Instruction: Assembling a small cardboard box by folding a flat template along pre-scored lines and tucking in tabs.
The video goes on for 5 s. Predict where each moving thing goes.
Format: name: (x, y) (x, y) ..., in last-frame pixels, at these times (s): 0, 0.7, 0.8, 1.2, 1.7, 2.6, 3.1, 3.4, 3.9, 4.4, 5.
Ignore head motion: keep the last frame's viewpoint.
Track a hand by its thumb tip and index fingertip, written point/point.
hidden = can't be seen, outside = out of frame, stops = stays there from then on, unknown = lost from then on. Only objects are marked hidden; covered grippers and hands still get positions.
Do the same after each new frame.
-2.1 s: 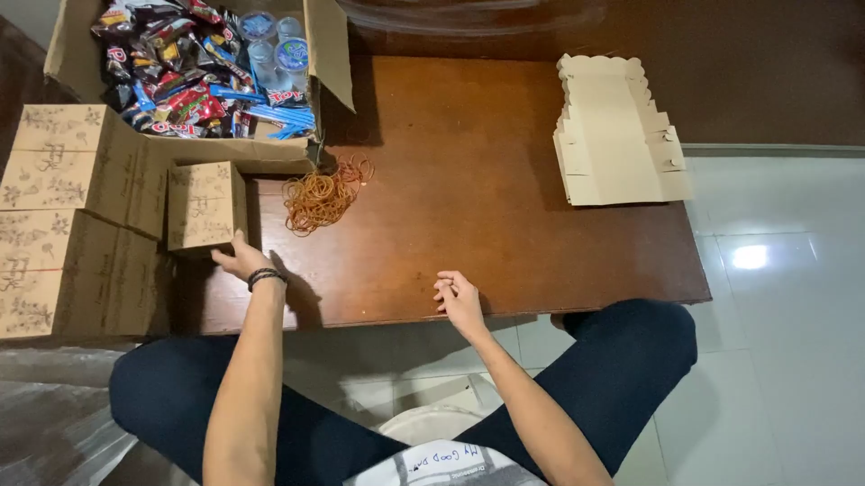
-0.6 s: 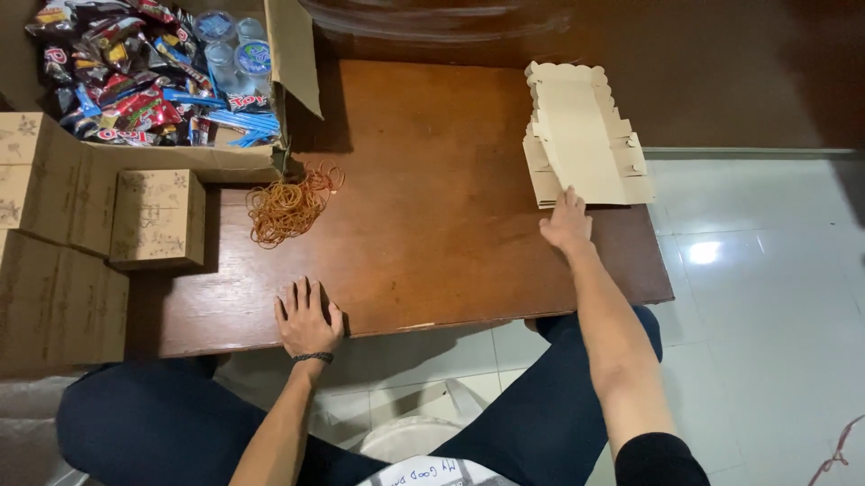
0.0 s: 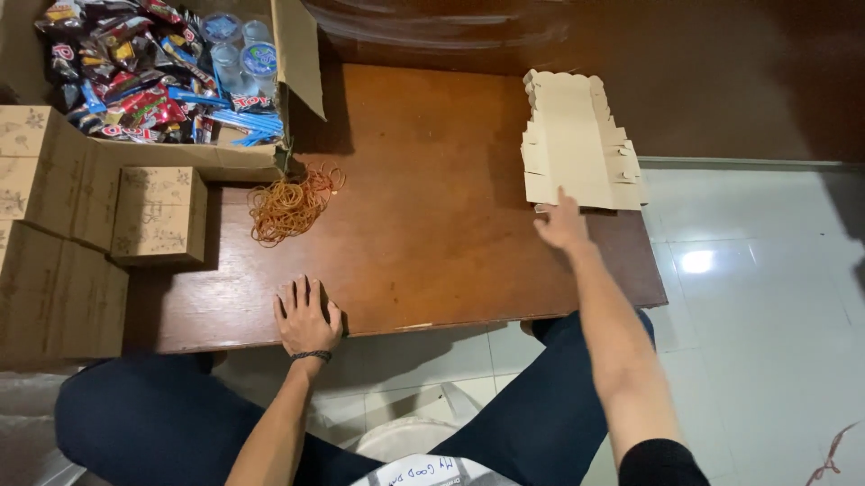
scalloped cardboard box template: (578, 143) (578, 141) (581, 142) (522, 202) (389, 236) (390, 223) stops
left hand: (329, 302)/(318, 281) (328, 306)/(318, 281) (329, 305)/(318, 281) (331, 306)/(318, 283) (329, 307)/(319, 279) (323, 290)/(307, 270) (334, 286)/(326, 278) (347, 293)/(339, 289) (368, 312)/(352, 271) (367, 311)/(358, 271) (359, 284)/(363, 277)
right hand: (534, 220)/(539, 209) (544, 216)/(556, 191) (556, 201)/(568, 179) (463, 262)/(465, 238) (339, 341)/(332, 317) (459, 279)/(470, 269) (453, 281)/(458, 275) (452, 276)/(455, 272) (430, 288)/(435, 274) (422, 306)/(435, 274) (435, 278)/(427, 271)

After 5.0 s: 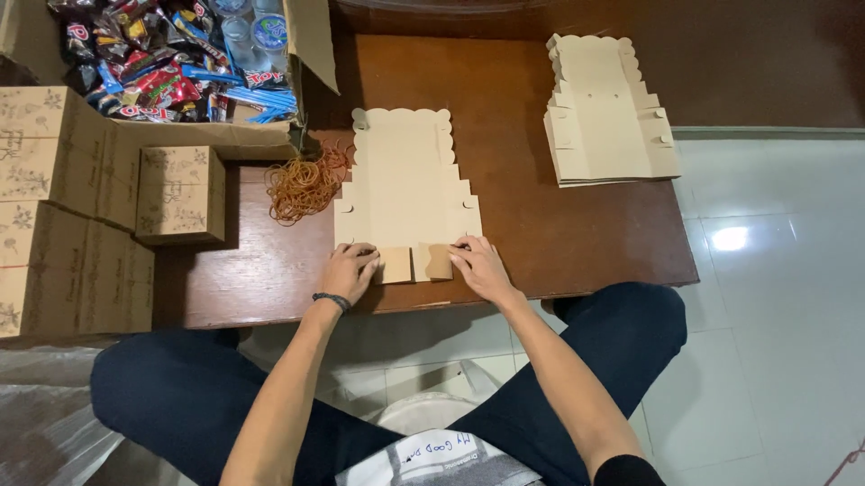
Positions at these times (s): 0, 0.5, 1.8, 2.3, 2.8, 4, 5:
scalloped cardboard box template: (406, 198) (405, 198) (407, 218) stops
left hand: (375, 262)/(379, 255) (381, 258)/(378, 251) (385, 285)/(383, 278) (375, 282)/(312, 255) (374, 281)/(339, 267) (375, 283)/(365, 229) (375, 277)/(375, 241)
right hand: (451, 256)/(443, 249) (443, 257)/(445, 248) (444, 284)/(444, 274) (442, 274)/(488, 235) (439, 276)/(475, 257) (432, 281)/(439, 228) (436, 278)/(437, 243)

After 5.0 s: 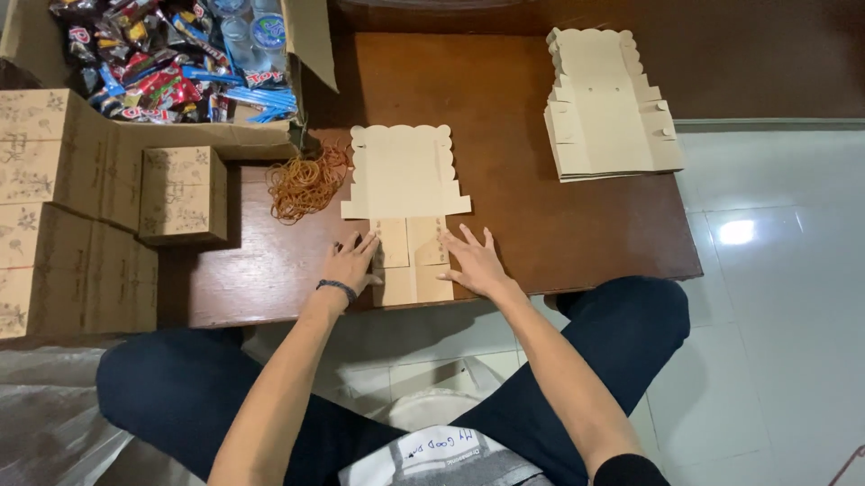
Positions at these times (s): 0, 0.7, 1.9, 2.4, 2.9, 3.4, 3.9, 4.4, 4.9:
scalloped cardboard box template: (406, 216) (405, 217) (400, 217) (398, 226) (408, 257) stops
left hand: (377, 276)/(377, 240) (377, 282)/(379, 263) (382, 259)/(379, 272) (383, 266)/(382, 274) (384, 308)/(369, 308) (376, 284)/(342, 269) (383, 282)/(329, 249) (388, 283)/(364, 246) (387, 281)/(374, 223)
right hand: (439, 277)/(439, 241) (439, 293)/(440, 263) (445, 270)/(454, 251) (450, 250)/(458, 248) (439, 285)/(454, 271) (436, 282)/(452, 257) (433, 279)/(467, 243) (423, 280)/(440, 243) (421, 283)/(441, 223)

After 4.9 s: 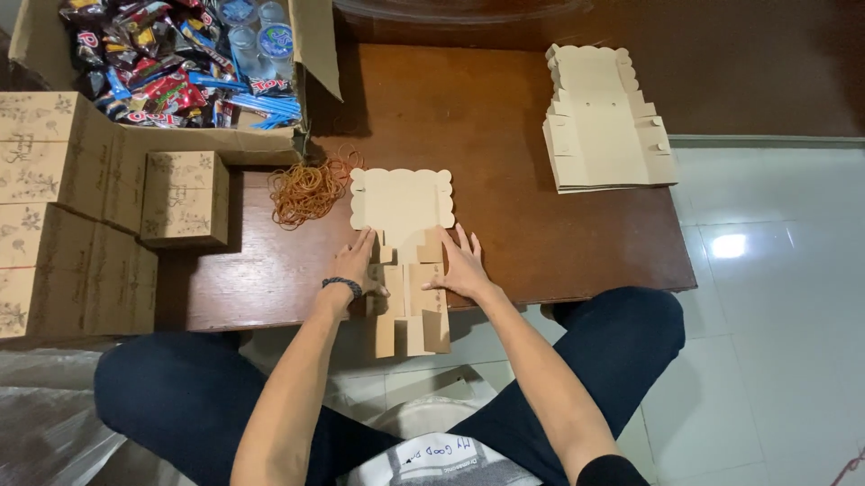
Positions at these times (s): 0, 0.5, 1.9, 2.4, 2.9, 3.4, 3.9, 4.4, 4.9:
left hand: (385, 288)/(373, 230) (385, 290)/(376, 248) (378, 261)/(355, 249) (368, 264)/(348, 222) (376, 261)/(365, 224) (361, 243)/(363, 207) (361, 220)/(361, 191) (367, 215)/(363, 189) (382, 254)/(371, 216)
right hand: (420, 290)/(440, 230) (419, 285)/(436, 243) (438, 263)/(440, 253) (435, 257)/(460, 221) (432, 258)/(439, 222) (432, 257)/(434, 204) (430, 256)/(430, 184) (432, 256)/(431, 189) (440, 252)/(445, 214)

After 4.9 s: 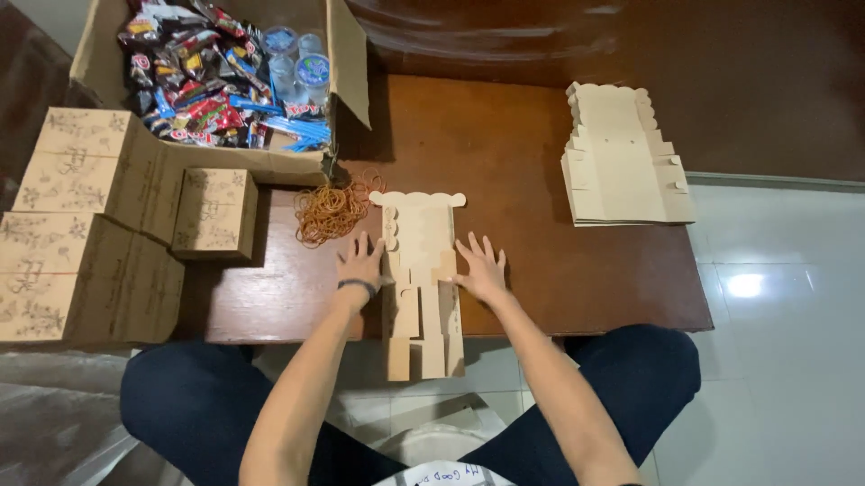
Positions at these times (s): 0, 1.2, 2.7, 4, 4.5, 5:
scalloped cardboard box template: (420, 282) (432, 267) (426, 253) stops
left hand: (393, 279)/(383, 241) (423, 314)/(394, 289) (397, 338)/(403, 317) (425, 357)/(417, 303) (418, 362)/(420, 318) (416, 360)/(422, 314)
right hand: (449, 280)/(456, 242) (446, 291)/(446, 294) (438, 329)/(450, 302) (429, 348)/(417, 306) (431, 349)/(427, 306) (430, 343)/(435, 296)

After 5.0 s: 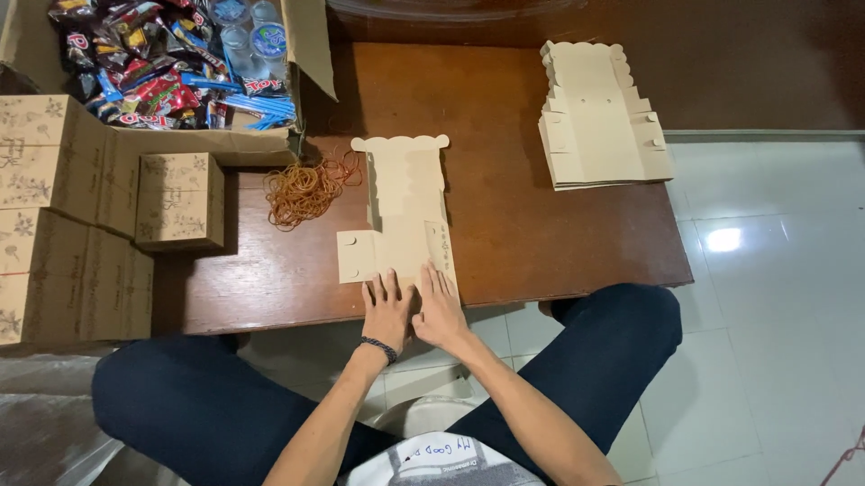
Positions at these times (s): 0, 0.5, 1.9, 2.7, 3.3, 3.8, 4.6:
left hand: (408, 335)/(411, 288) (407, 320)/(412, 289) (398, 326)/(411, 290) (384, 313)/(403, 277) (394, 317)/(397, 280) stops
right hand: (420, 316)/(423, 269) (418, 323)/(427, 281) (452, 283)/(459, 272) (445, 316)/(448, 282) (443, 315)/(436, 274) stops

